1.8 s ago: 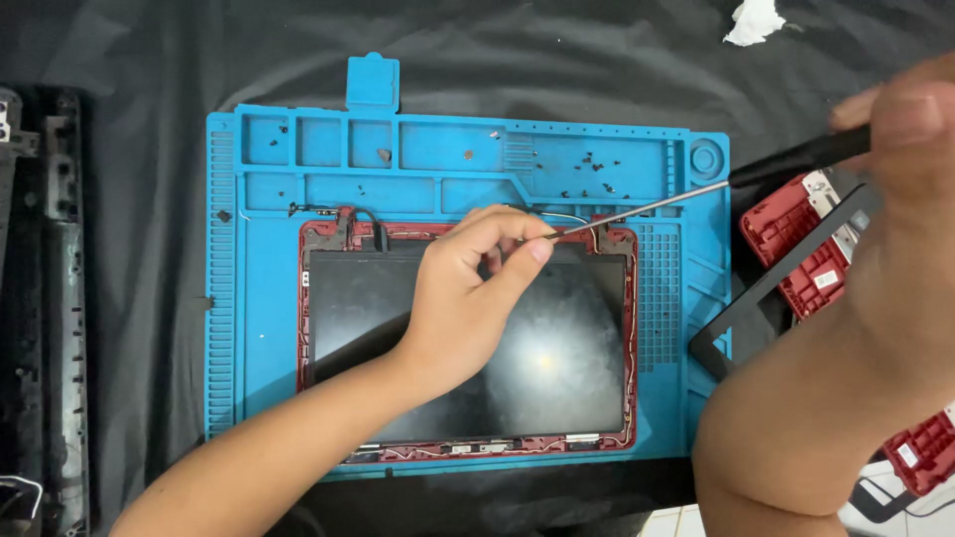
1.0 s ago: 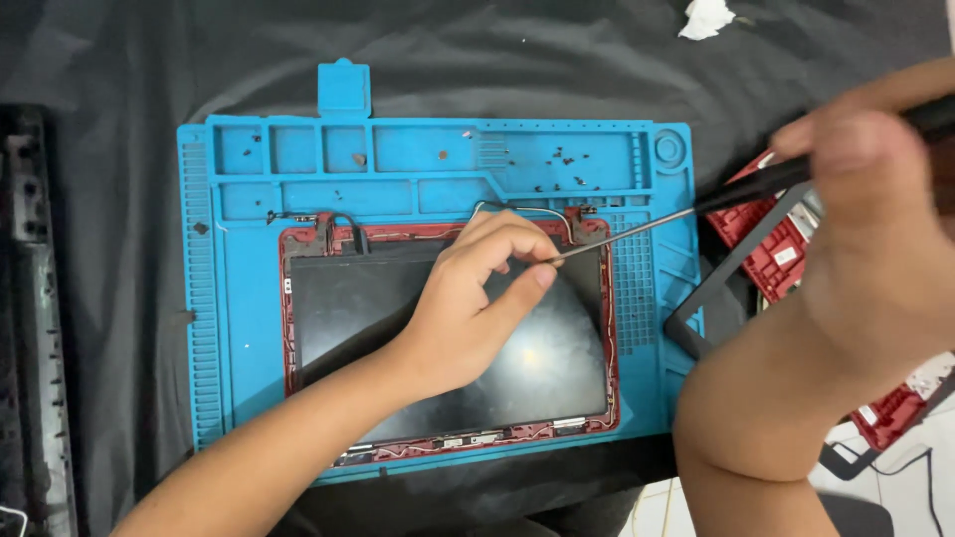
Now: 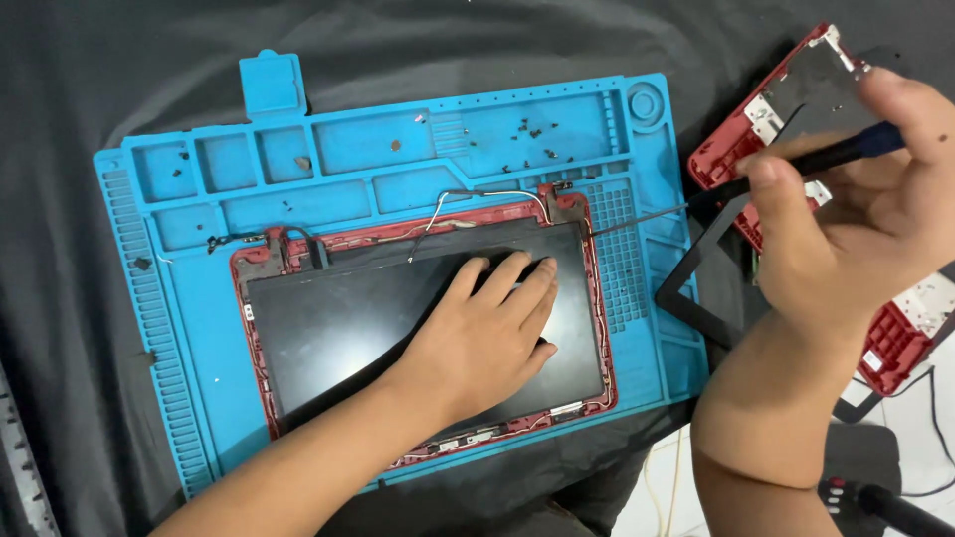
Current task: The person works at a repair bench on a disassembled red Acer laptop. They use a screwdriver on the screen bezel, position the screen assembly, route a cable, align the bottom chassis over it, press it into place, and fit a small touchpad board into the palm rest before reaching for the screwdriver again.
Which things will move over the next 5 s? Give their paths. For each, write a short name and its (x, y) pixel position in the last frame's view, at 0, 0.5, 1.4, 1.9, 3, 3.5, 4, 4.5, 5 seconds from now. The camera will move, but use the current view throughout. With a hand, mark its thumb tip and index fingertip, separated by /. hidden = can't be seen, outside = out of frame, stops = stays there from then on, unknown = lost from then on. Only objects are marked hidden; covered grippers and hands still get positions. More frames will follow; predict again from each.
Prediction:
black and blue screwdriver: (742, 185) (763, 213) (762, 238) (737, 260) (723, 274) (746, 160) (589, 152) (261, 234) (264, 232)
left hand: (547, 348)/(543, 280) (546, 329)/(546, 279) (543, 307)/(545, 289) (536, 299)/(535, 283) (541, 316)/(536, 272) (543, 418)/(477, 298) (330, 477)/(273, 393) (336, 466)/(286, 381) (328, 463)/(286, 376)
right hand: (762, 165)/(869, 103) (829, 187)/(827, 195) (859, 214)/(820, 215) (858, 256)/(802, 244) (813, 272)/(778, 252) (826, 154)/(783, 152) (635, 113)/(610, 124) (269, 224)/(231, 117) (270, 218)/(232, 123)

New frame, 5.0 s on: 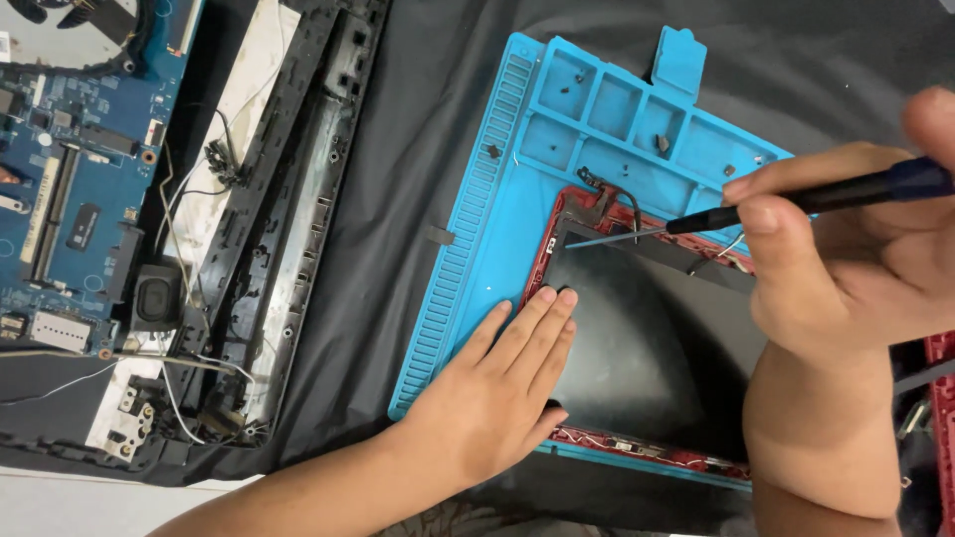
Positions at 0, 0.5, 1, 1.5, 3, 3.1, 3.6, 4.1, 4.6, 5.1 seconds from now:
black and blue screwdriver: (746, 212) (751, 219) (703, 227) (683, 254) (639, 274) (630, 266) (647, 256) (672, 280) (951, 271) (935, 313)
left hand: (560, 415)/(564, 322) (561, 415)/(564, 323) (561, 417)/(563, 324) (560, 419)/(561, 325) (490, 379)/(498, 347) (490, 376)/(499, 348) (495, 369)/(499, 345) (521, 407)/(531, 367) (535, 446)/(564, 356) (552, 431)/(571, 371)
right hand: (763, 204)/(867, 133) (755, 220)/(909, 129) (733, 231)/(811, 128) (680, 267)/(757, 188) (646, 275)/(699, 226) (660, 282)/(703, 237) (652, 269)/(718, 216) (665, 250)/(778, 228) outside outside

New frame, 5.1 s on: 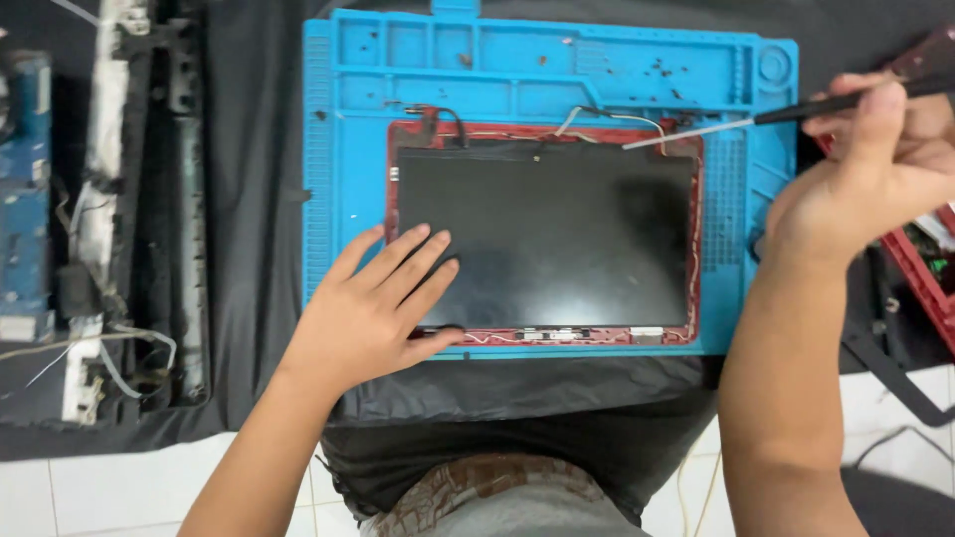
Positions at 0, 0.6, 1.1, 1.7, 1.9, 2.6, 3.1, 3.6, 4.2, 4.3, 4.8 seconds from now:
black and blue screwdriver: (806, 109) (784, 103) (862, 122) (724, 143) (690, 148) (782, 126) (781, 120) (772, 125) (756, 182) stops
left hand: (459, 330)/(449, 267) (465, 321)/(443, 282) (555, 352)/(552, 279) (584, 339)/(599, 254) (571, 180)/(570, 130) (553, 134)/(568, 124) (546, 146)/(569, 123) (538, 144)/(561, 126) (533, 153)/(555, 130) (535, 152)/(555, 129) (533, 159)/(546, 127)
right hand: (889, 87)/(870, 102) (877, 87)/outside (923, 116)/outside (754, 137)/(735, 114) (719, 160)/(700, 148) (671, 152)/(676, 135) (672, 149)/(670, 136) (668, 144)/(676, 127) (672, 156)/(682, 128) (669, 158)/(681, 115) (770, 317)/(856, 265)

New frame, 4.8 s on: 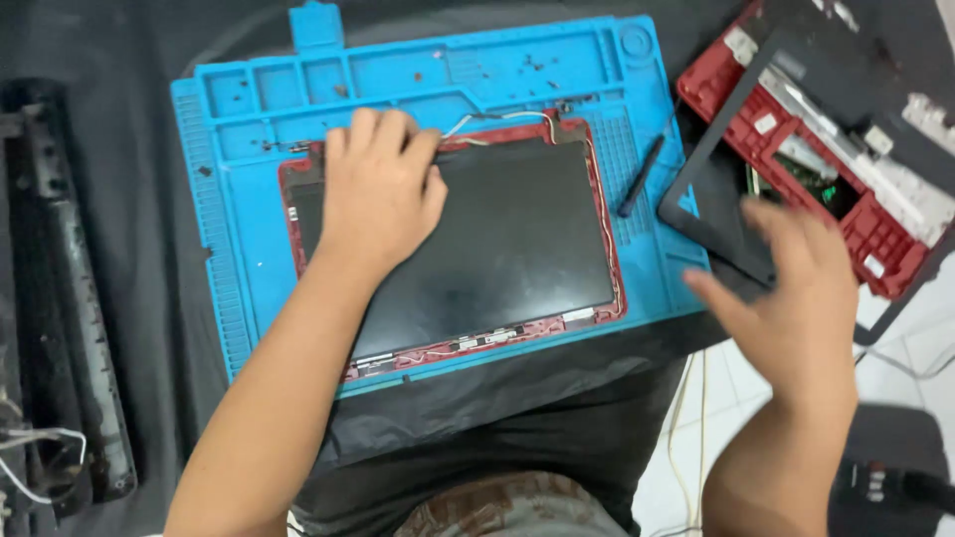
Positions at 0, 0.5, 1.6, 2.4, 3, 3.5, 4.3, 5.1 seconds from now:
black Acer screen bezel: (828, 182) (817, 211) (540, 240) (428, 258) (402, 239) (380, 235) (405, 241) (419, 247)
left hand: (434, 171)/(436, 138) (480, 184)/(475, 142) (391, 375)/(372, 334) (381, 229)/(344, 157) (300, 210)/(288, 182) (310, 215)/(283, 186) (306, 238)/(281, 185) (320, 221)/(278, 162)
right hand: (687, 271)/(743, 204) (705, 273)/(729, 248) (540, 367)/(531, 342) (429, 402)/(406, 369) (399, 366)/(379, 342) (397, 354)/(392, 321) (429, 219)/(410, 159) (466, 198)/(447, 147)

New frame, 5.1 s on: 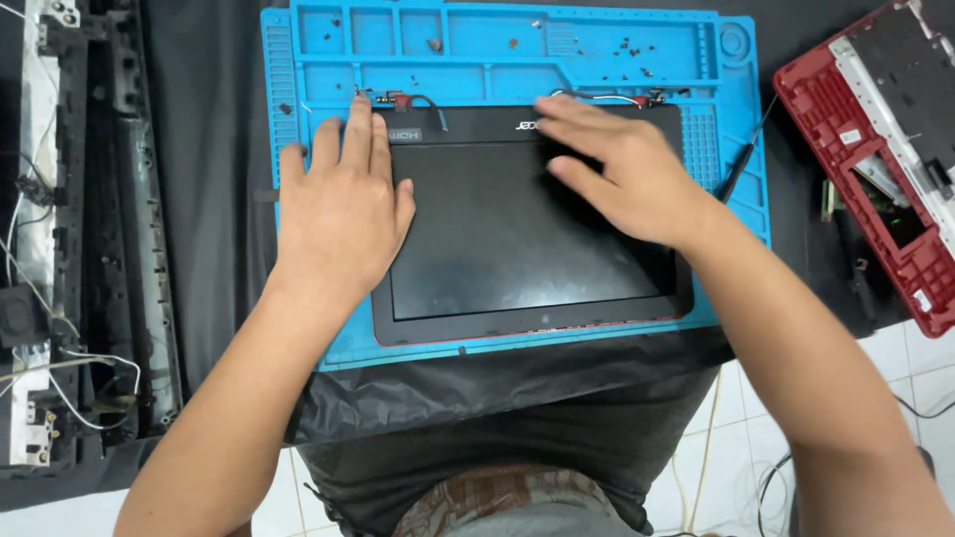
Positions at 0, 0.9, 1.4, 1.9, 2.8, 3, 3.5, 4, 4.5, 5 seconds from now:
red laptop screen assembly: (527, 225) (527, 233) (550, 201) (578, 237) (581, 281) (579, 288) (639, 289) (607, 255) (594, 263) (632, 285)
black Acer screen bezel: (527, 222) (526, 233) (548, 200) (577, 237) (583, 293) (580, 300) (644, 302) (609, 262) (595, 270) (634, 292)
left hand: (403, 185)/(372, 119) (378, 139)/(352, 119) (379, 129)/(378, 90) (397, 188)/(401, 125) (404, 286)/(446, 228) (394, 312)/(445, 248) (455, 323)/(467, 270) (412, 327)/(369, 257) (698, 464)/(746, 450) (923, 313)/outside
right hand: (556, 181)/(544, 127) (645, 135)/(678, 122) (810, 57)/outside unknown

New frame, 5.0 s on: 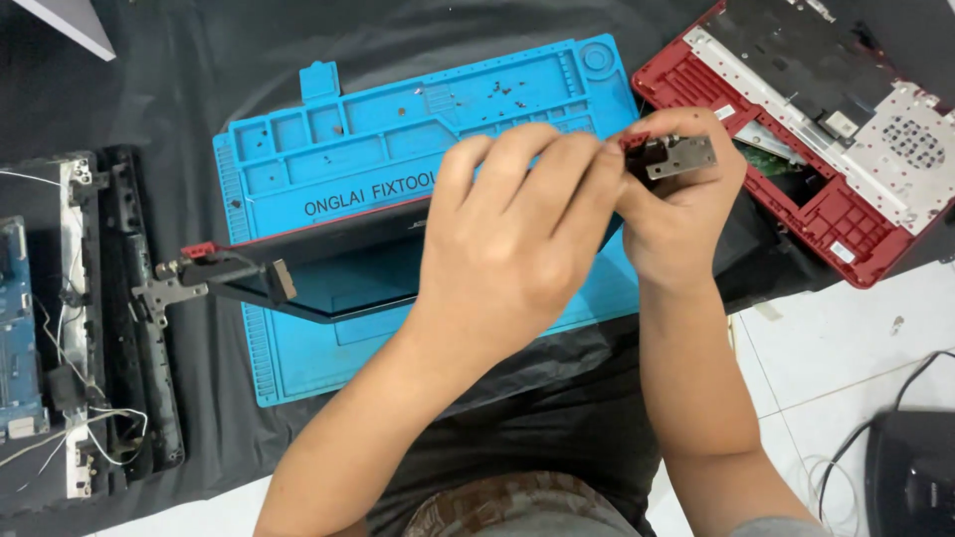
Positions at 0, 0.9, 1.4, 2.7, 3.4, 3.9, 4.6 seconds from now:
red laptop screen assembly: (418, 246) (397, 249) (382, 249) (406, 247) (394, 241) (461, 192) (455, 218)
black Acer screen bezel: (418, 251) (397, 254) (382, 253) (406, 250) (394, 245) (461, 192) (455, 218)
left hand: (582, 196)/(603, 144) (600, 176)/(591, 171) (571, 146)/(557, 159) (595, 179)/(565, 183) (587, 166)/(559, 163) (490, 300)/(491, 269) (578, 296)/(586, 272)
right hand: (608, 170)/(638, 148) (604, 174)/(644, 145) (641, 165)/(648, 133) (663, 163)/(669, 150) (642, 185)/(628, 174) (611, 175)/(604, 158) (632, 196)/(617, 178)

